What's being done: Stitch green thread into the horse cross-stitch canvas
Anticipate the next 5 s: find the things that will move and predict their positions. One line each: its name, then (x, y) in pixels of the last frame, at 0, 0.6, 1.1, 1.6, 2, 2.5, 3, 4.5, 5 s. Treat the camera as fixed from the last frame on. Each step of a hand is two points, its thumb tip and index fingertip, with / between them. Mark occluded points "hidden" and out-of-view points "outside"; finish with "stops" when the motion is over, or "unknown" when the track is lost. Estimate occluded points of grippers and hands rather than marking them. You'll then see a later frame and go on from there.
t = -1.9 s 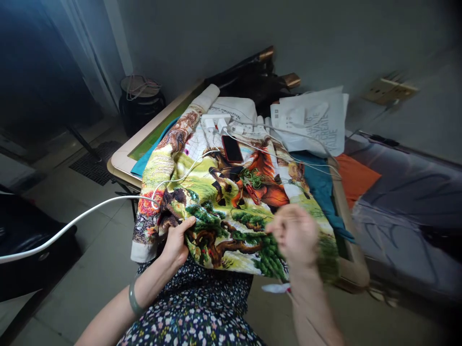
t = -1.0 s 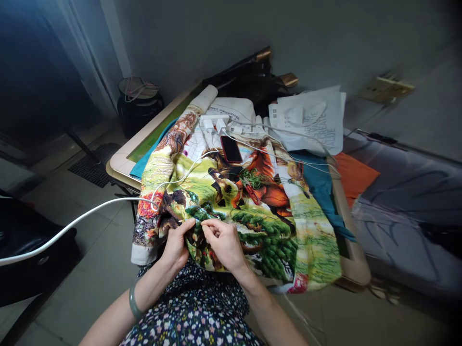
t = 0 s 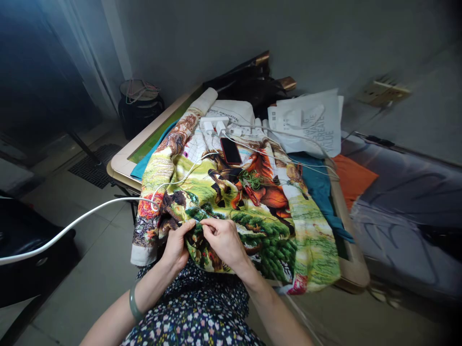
needle with green thread: (200, 223) (198, 226) (198, 225) (198, 225) (197, 223) (199, 224) (199, 224) (199, 221) (236, 200)
right hand: (206, 224)/(196, 227) (202, 227)/(198, 230) (203, 224)/(197, 228) (202, 224)/(198, 228) (200, 223)/(198, 226) (205, 224)/(197, 225) (205, 224)/(197, 224) (202, 221)/(200, 218) (258, 194)/(243, 195)

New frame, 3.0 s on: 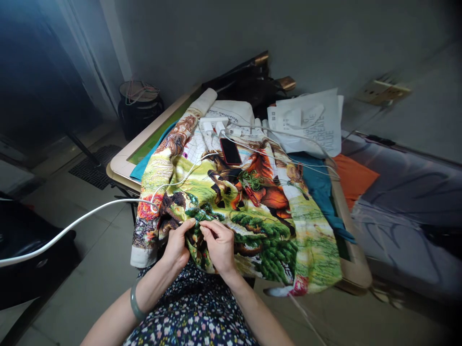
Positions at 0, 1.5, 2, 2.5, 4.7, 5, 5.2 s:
needle with green thread: (199, 225) (198, 222) (235, 201) (282, 224) hidden (252, 223) (201, 224)
right hand: (204, 225)/(196, 225) (202, 222)/(199, 219) (257, 195)/(242, 196) (318, 208)/(314, 209) unknown

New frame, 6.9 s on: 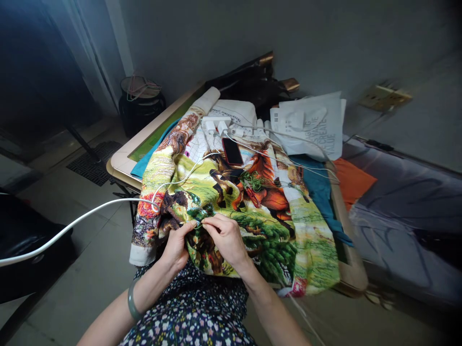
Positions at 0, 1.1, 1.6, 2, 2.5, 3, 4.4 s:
needle with green thread: (201, 223) (193, 216) (207, 211) (203, 211) (234, 203) hidden (199, 223)
right hand: (206, 223)/(199, 224) (195, 214)/(193, 217) (211, 209)/(207, 214) (208, 211)/(202, 213) (257, 196)/(242, 203) unknown

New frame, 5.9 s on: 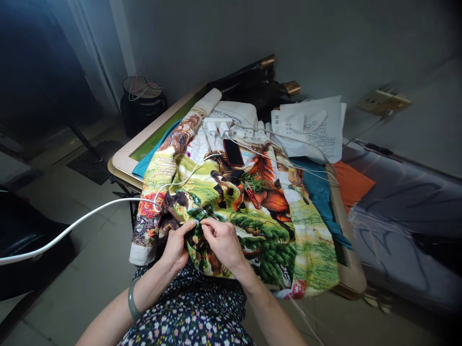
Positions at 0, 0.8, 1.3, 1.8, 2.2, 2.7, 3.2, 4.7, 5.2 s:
needle with green thread: (200, 224) (199, 223) (199, 218) (199, 219) (200, 221) (200, 223) (201, 223) (203, 210) (213, 201)

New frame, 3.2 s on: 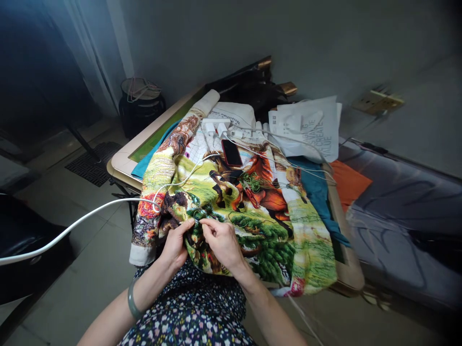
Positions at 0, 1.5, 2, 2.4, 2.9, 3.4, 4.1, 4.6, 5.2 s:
needle with green thread: (200, 223) (202, 209) (212, 200) (206, 212) (200, 223) (200, 224) (199, 223) (200, 223) (199, 218)
right hand: (205, 224)/(196, 221) (205, 209)/(201, 203) (225, 202)/(218, 208) unknown

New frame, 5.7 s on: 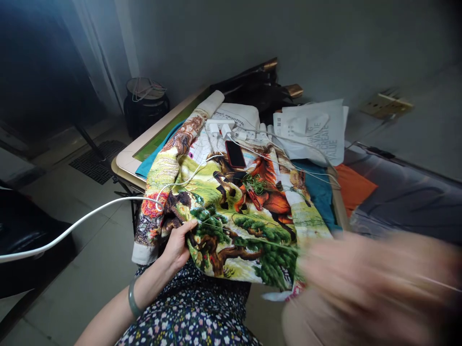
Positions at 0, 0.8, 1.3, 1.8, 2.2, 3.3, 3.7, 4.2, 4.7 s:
needle with green thread: (203, 220) (204, 223) (202, 223) (204, 222) (202, 223) (294, 222) (204, 224) stops

